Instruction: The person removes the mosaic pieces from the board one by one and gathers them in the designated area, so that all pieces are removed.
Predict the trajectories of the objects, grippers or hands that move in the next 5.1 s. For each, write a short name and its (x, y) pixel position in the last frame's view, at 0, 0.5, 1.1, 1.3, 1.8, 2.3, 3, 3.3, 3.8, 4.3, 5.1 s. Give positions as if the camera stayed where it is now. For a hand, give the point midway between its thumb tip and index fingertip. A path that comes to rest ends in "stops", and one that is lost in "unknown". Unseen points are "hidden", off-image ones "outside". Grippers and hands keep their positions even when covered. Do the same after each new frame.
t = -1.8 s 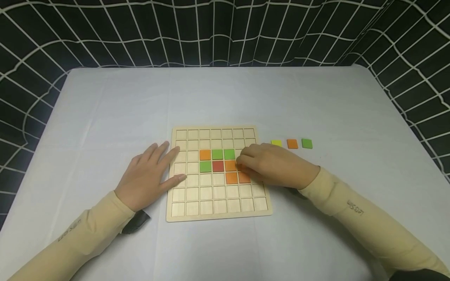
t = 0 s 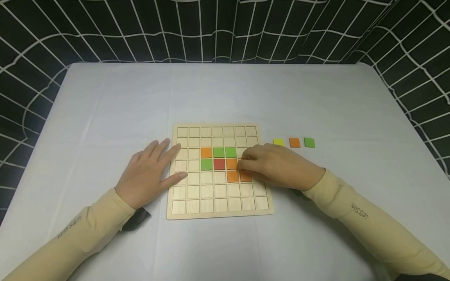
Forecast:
orange square tile: hidden (243, 167) (259, 159) (269, 159) (287, 158) (295, 158) stops
right hand: (249, 170) (252, 165) (264, 161) (274, 159) (294, 160) (301, 161) (304, 163) (305, 162) (301, 160) (283, 160) (253, 174)

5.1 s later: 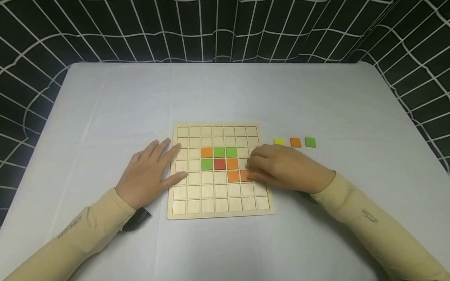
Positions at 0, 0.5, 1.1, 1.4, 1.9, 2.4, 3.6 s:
salmon-orange square tile: (245, 176) (245, 176) (244, 177) (245, 177) (247, 175) (265, 164) (316, 158)
right hand: (254, 174) (248, 177) (248, 181) (248, 180) (252, 179) (270, 167) (323, 161)

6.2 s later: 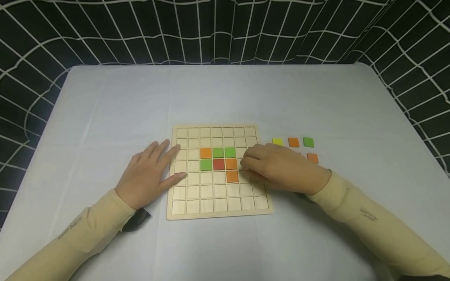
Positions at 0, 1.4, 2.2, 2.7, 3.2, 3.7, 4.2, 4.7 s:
orange square tile: (232, 176) (231, 178) (232, 177) (231, 177) (235, 173) (251, 170) (272, 169) (285, 168)
right hand: (250, 172) (234, 180) (236, 180) (235, 179) (239, 177) (254, 173) (275, 172) (286, 174)

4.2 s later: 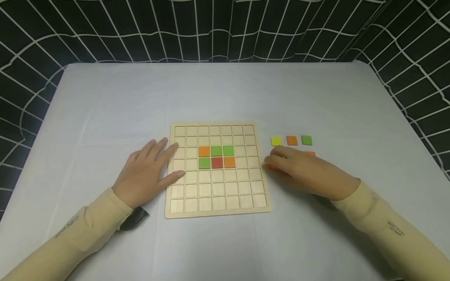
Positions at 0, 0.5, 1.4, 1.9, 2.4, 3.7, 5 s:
orange square tile: (271, 167) (283, 166) (281, 172) stops
right hand: (273, 171) (285, 172) (289, 178) (280, 171) (265, 166) (234, 154) (233, 156)

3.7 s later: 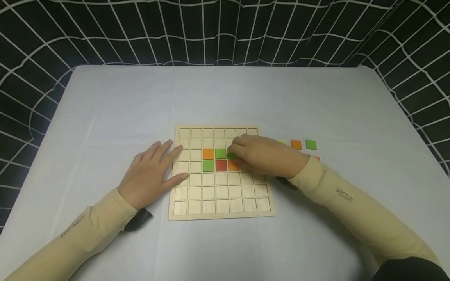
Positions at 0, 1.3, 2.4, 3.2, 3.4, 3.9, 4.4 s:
green square tile: (231, 155) (231, 156) (243, 154) (293, 163) (302, 167) (303, 175) (302, 175)
right hand: (238, 157) (238, 159) (253, 159) (302, 169) (307, 172) (310, 180) (310, 180)

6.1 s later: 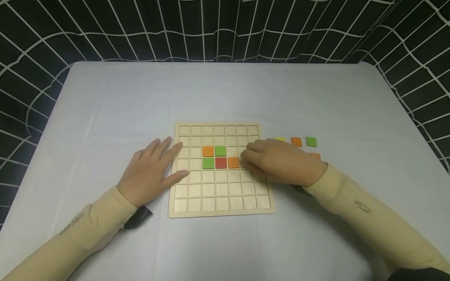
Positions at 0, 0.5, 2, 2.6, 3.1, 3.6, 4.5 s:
orange square tile: (234, 162) (232, 164) (232, 164) (231, 164) (242, 161) (266, 160) hidden
right hand: (255, 164) (237, 164) (235, 169) (235, 164) (251, 162) (272, 163) (292, 182)

